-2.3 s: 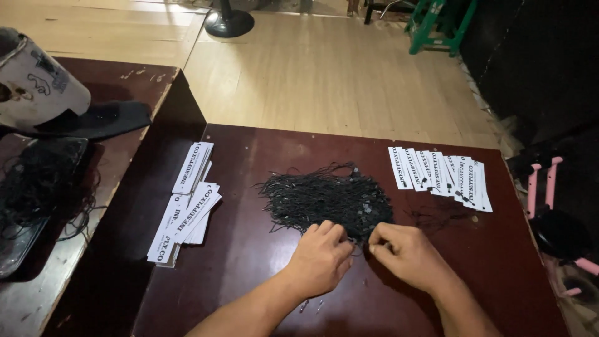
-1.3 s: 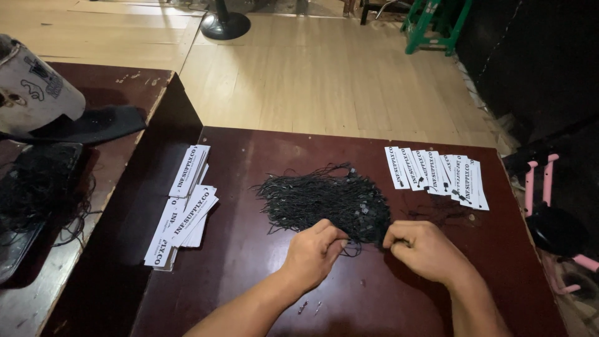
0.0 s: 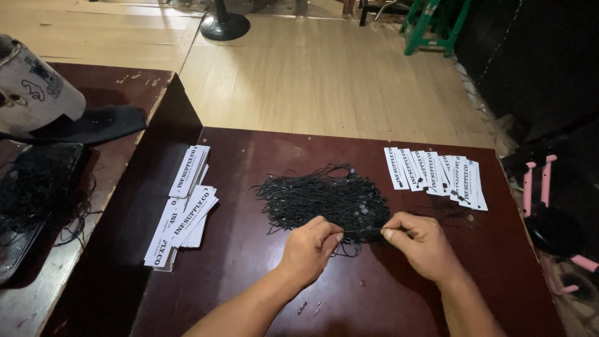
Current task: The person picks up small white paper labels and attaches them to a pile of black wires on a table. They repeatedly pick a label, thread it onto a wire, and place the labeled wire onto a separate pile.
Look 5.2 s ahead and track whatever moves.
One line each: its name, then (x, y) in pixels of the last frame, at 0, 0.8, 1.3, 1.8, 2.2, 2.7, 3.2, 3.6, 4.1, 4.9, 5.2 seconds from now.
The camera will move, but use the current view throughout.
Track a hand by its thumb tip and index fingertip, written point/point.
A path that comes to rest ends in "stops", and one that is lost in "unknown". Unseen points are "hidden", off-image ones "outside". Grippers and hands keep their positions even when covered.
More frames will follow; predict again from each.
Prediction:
black tag string: (363, 231) (349, 256) (344, 256) (345, 260) (346, 261) (346, 259) (345, 259) (345, 261) (345, 256) (323, 257) (324, 259)
left hand: (339, 234)/(341, 233) (334, 231)/(337, 221) (340, 248)/(348, 225) (344, 246)/(353, 226) (341, 248)/(352, 231) (343, 244)/(342, 242) (343, 243)/(336, 248) (343, 244)/(338, 251) (340, 243)/(339, 244) (250, 217)/(245, 221) (210, 212)/(192, 206)
right hand: (386, 232)/(386, 238) (367, 257)/(358, 257) (345, 252)/(343, 250) (346, 250)/(346, 254) (348, 250)/(347, 253) (350, 242)/(354, 250) (346, 246)/(348, 249) (345, 245)/(347, 249) (349, 241)/(348, 247) (326, 253)/(324, 254) (327, 254)/(324, 259)

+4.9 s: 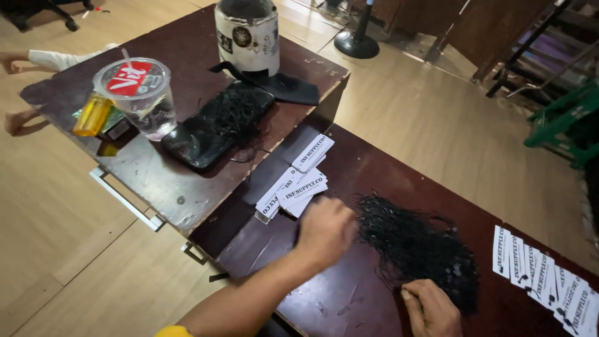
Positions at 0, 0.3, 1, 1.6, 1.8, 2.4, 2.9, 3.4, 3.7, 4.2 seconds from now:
black tag string: (401, 293) (402, 295) (400, 294) (399, 295) (399, 294) (398, 294) (401, 294) (414, 294) (425, 294) (448, 296)
white printed paper label: (303, 191) (303, 191) (304, 180) (309, 178) (310, 181) (312, 179) (344, 195) (405, 243) (411, 263) (426, 288)
left hand: (353, 221)/(347, 222) (316, 197)/(306, 185) (309, 190)/(301, 183) (303, 176)/(294, 180) (299, 180)/(298, 182) (298, 179)/(298, 177) (338, 200)/(342, 187) (393, 237)/(403, 228) (402, 267)/(411, 238) (411, 284)/(423, 279)
right hand: (405, 291)/(402, 290) (408, 293)/(402, 296) (404, 289)/(399, 293) (404, 293)/(400, 295) (404, 292)/(400, 293) (403, 294)/(399, 293) (405, 296)/(402, 296) (421, 293)/(415, 295) (432, 290)/(426, 293) (453, 292)/(448, 289)

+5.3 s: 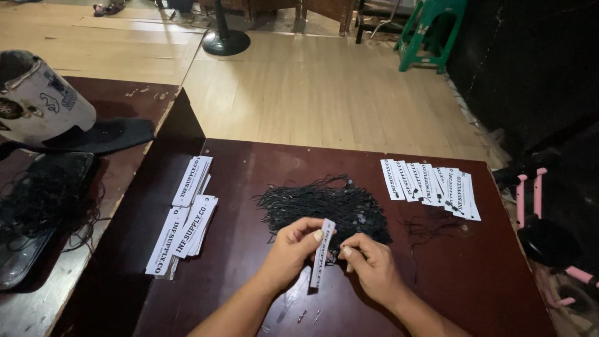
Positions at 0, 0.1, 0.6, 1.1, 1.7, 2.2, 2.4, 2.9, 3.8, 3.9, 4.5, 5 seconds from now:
black tag string: (341, 256) (341, 256) (342, 254) (342, 253) (342, 254) (342, 254) (342, 254) (344, 251) (338, 254) (339, 255) (337, 254) (329, 245)
white printed paper label: (322, 254) (323, 258) (326, 269) (327, 272) (328, 275) (328, 273) (328, 273) (328, 270) (325, 281) (326, 281) (324, 267) (348, 226)
left hand: (323, 233)/(330, 227) (328, 238)/(335, 232) (339, 254)/(343, 248) (339, 257)/(343, 251) (340, 257)/(342, 253) (338, 255)/(343, 251) (339, 253)/(343, 251) (340, 251)/(343, 248) (334, 253)/(332, 257) (334, 253)/(331, 258) (327, 251)/(327, 250) (299, 215)/(297, 222)
right hand: (347, 248)/(342, 253) (346, 248)/(343, 253) (346, 248)/(346, 256) (346, 250)/(347, 258) (346, 250)/(346, 256) (346, 250)/(346, 258) (346, 250)/(346, 256) (347, 246)/(346, 256) (341, 255)/(343, 262) (340, 257)/(344, 262) (345, 258)/(352, 254) (356, 243)/(360, 248)

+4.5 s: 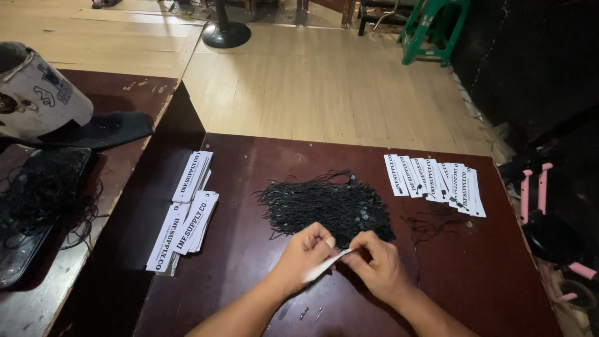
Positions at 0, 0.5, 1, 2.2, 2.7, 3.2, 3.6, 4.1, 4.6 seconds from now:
black tag string: (339, 251) (331, 242) (351, 250) (380, 234) (432, 207) (438, 212) (438, 215) hidden hidden
white printed paper label: (327, 265) (350, 223) (361, 213) (394, 195) (461, 174) (451, 175) (456, 181) stops
left hand: (330, 248)/(329, 247) (301, 211)/(299, 219) (338, 253)/(330, 253) (342, 259)/(340, 262) (342, 262)/(344, 264) (337, 250)/(341, 240) (337, 251)/(341, 241) (335, 248)/(340, 241) (340, 247)/(342, 243)
right hand: (347, 255)/(354, 251) (359, 240)/(362, 245) (367, 232)/(367, 234) (392, 216)/(392, 222) (447, 198)/(450, 201) (455, 198)/(451, 198) (456, 199)/(458, 189) (393, 225)/(394, 229) (369, 229)/(368, 229)

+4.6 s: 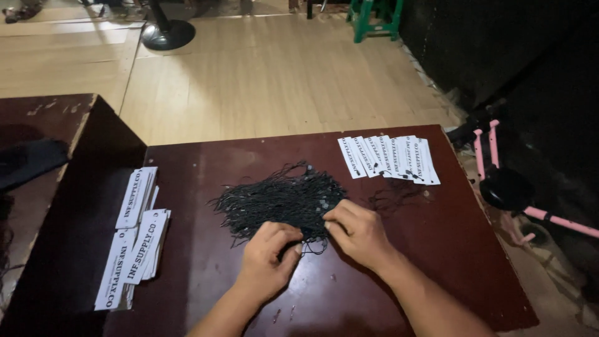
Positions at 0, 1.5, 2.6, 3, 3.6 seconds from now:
black tag string: (316, 234) (309, 243) (301, 249) (308, 234) (311, 238)
left hand: (299, 244)/(301, 240) (307, 257)/(309, 230) (298, 241)/(299, 234) (290, 233)/(287, 233) (299, 245)/(300, 234)
right hand: (327, 220)/(326, 220) (319, 239)/(316, 239) (306, 255)/(299, 227) (327, 226)/(326, 233) (322, 235)/(317, 226)

